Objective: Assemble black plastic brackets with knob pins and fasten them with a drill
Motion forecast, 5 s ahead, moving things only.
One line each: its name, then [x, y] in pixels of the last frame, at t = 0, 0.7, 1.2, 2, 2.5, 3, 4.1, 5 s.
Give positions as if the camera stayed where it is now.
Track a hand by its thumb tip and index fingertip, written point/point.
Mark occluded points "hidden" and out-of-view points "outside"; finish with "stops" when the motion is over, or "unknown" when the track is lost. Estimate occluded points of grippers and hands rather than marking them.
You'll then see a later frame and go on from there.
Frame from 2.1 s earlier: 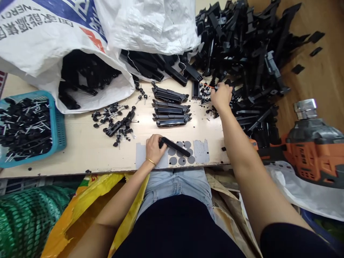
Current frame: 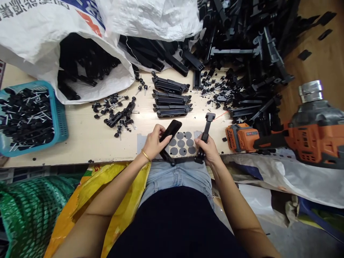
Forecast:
black plastic channel bar: [170, 131] [177, 143] [179, 146] [180, 149] [180, 153] [183, 154] [176, 135] [171, 130]
short black ball-end link: [168, 158] [180, 171] [181, 178] [181, 182] [180, 187] [180, 187] [165, 159] [158, 149]
black forked bracket arm: [205, 137] [201, 132] [198, 131] [202, 128] [199, 130] [196, 129] [199, 122] [192, 126]
left hand: [172, 136]/[167, 133] [182, 148]/[180, 143] [182, 153]/[182, 147] [181, 155]/[181, 147] [179, 158]/[178, 151] [178, 161]/[178, 155] [173, 138]/[174, 134] [169, 133]/[170, 128]
right hand: [193, 138]/[198, 140] [191, 129]/[188, 137] [190, 127]/[191, 140] [191, 130]/[192, 142] [189, 131]/[187, 143] [184, 132]/[183, 143] [202, 119]/[198, 124] [218, 183]/[219, 186]

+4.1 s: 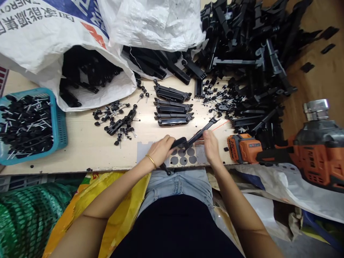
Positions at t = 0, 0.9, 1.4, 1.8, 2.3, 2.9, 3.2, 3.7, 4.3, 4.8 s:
black plastic channel bar: [176, 144] [172, 138] [174, 138] [179, 136] [175, 135] stops
short black ball-end link: [165, 168] [158, 157] [158, 155] [159, 150] [160, 143] [160, 143] [160, 143] [160, 145] [160, 145] [163, 148]
black forked bracket arm: [200, 133] [193, 135] [197, 136] [200, 142] [200, 142] [200, 142] [200, 142] [195, 143] [194, 143] [197, 141]
black knob pin: hidden hidden hidden hidden hidden [154, 127] [156, 128] [161, 132] [160, 131] [160, 134]
black knob pin: hidden hidden hidden hidden hidden [208, 103] [199, 126] [193, 139] [189, 138] [188, 136]
left hand: [174, 147]/[174, 143] [169, 141]/[171, 136] [166, 141]/[167, 135] [174, 140]/[172, 130] [134, 129]/[134, 126] [158, 128]/[158, 123] [160, 128]/[160, 123] [163, 133]/[164, 131] [163, 134]/[163, 130] [162, 138]/[164, 134]
right hand: [203, 130]/[199, 134] [219, 196]/[220, 199] [183, 144]/[181, 136] [212, 107]/[213, 101] [208, 98]/[206, 96] [206, 100]/[206, 98] [201, 124]/[202, 122] [191, 137]/[193, 136] [189, 136]/[192, 137] [188, 137]/[188, 132]

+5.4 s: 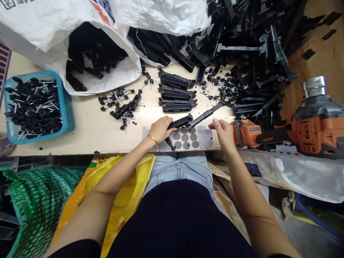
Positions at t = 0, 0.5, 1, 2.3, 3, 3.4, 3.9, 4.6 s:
black plastic channel bar: [180, 123] [185, 137] [182, 142] [176, 142] [187, 166] [180, 120] [176, 113] [176, 113]
short black ball-end link: [170, 143] [187, 162] [183, 163] hidden hidden hidden hidden hidden
black forked bracket arm: [206, 115] [206, 113] [209, 111] [193, 145] [206, 160] [188, 121] [178, 109] [178, 109]
black plastic channel bar: [199, 57] [199, 57] [199, 57] [199, 57] [199, 57] [200, 54] [210, 120] [184, 128]
short black ball-end link: hidden hidden hidden hidden [136, 98] [136, 98] [136, 98] [168, 128]
left hand: [176, 128]/[173, 126] [188, 146]/[184, 138] [184, 127]/[193, 134] [174, 148]/[177, 137] [194, 164]/[197, 136] [193, 128]/[194, 118] [177, 107]/[178, 96] [169, 131]/[172, 128]
right hand: [210, 117]/[209, 124] [199, 108]/[197, 122] [198, 113]/[190, 126] [193, 147]/[198, 144] [190, 132]/[170, 128] [198, 61]/[205, 54] [219, 119]/[215, 120] [183, 131]/[182, 126]

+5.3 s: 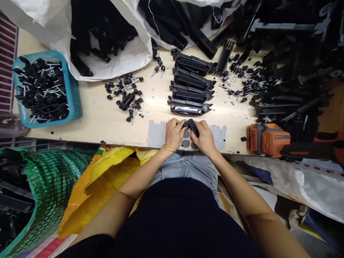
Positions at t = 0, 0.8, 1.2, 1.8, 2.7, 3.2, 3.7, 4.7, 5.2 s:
black plastic channel bar: [193, 128] [192, 129] [193, 129] [192, 129] [196, 134] [196, 133] [189, 122] [193, 134] [193, 137]
short black ball-end link: [184, 125] [184, 124] [185, 123] [184, 127] [180, 127] [177, 122] [177, 147] [188, 162] [191, 169]
black forked bracket arm: hidden hidden hidden hidden hidden hidden [255, 135] [228, 118] [222, 119]
left hand: [186, 125]/[186, 120] [188, 125]/[188, 121] [187, 124]/[189, 120] [184, 123]/[186, 118] [182, 126]/[184, 120] [191, 132]/[195, 131] [188, 125]/[187, 120] [197, 137]/[192, 139] [194, 142]/[193, 138]
right hand: [192, 131]/[190, 123] [191, 131]/[188, 125] [191, 131]/[189, 125] [191, 131]/[188, 125] [234, 107]/[234, 102] [300, 80]/[304, 73] [272, 133]/[268, 137] [216, 121]/[220, 126] [207, 120]/[208, 127]

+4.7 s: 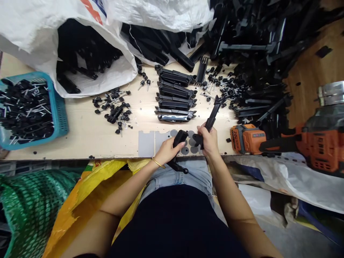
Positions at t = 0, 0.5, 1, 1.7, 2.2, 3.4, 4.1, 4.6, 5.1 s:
black plastic channel bar: [179, 140] [179, 143] [181, 145] [182, 149] [182, 142] [174, 136] stops
short black ball-end link: [178, 168] [181, 174] [181, 176] [176, 179] [167, 166] [159, 143] [159, 143] [158, 145] [162, 150]
black forked bracket arm: [209, 123] [203, 124] [202, 124] [200, 129] [206, 136] [195, 148] [199, 148] [199, 148] [203, 138]
black knob pin: hidden hidden hidden hidden hidden [132, 109] [158, 124] [159, 132] hidden
left hand: [185, 142]/[181, 145] [183, 147]/[181, 143] [183, 149]/[182, 143] [178, 154]/[177, 151] [180, 146]/[180, 141] [137, 110]/[137, 104] [161, 126]/[159, 121] [160, 135]/[161, 132] [169, 140]/[168, 132]
right hand: [199, 126]/[204, 130] [191, 125]/[193, 132] [191, 125]/[191, 133] [190, 129]/[189, 139] [210, 127]/[204, 133] [198, 142]/[192, 139] [188, 144]/[183, 139] [186, 151]/[187, 137] [192, 142]/[187, 133]

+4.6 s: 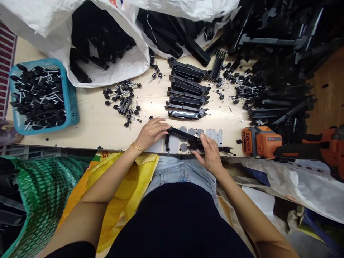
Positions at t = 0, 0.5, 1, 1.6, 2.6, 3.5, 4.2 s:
black plastic channel bar: [184, 135] [186, 133] [192, 147] [192, 148] [186, 154] [194, 145] [188, 150]
short black ball-end link: [167, 141] [170, 146] [190, 173] [196, 173] [189, 177] [193, 169] hidden
black forked bracket arm: [210, 148] [213, 138] [224, 127] [217, 123] [216, 126] [230, 123] [204, 157]
left hand: [169, 132]/[170, 128] [178, 137]/[177, 129] [191, 154]/[192, 146] [199, 153]/[193, 147] [189, 137]/[196, 137] [203, 173]/[201, 136] [183, 156]/[185, 146]
right hand: [195, 150]/[198, 136] [201, 140]/[196, 132] [214, 125]/[207, 136] [204, 121]/[202, 136] [201, 125]/[197, 139] [216, 116]/[208, 130] [206, 162]/[214, 159]

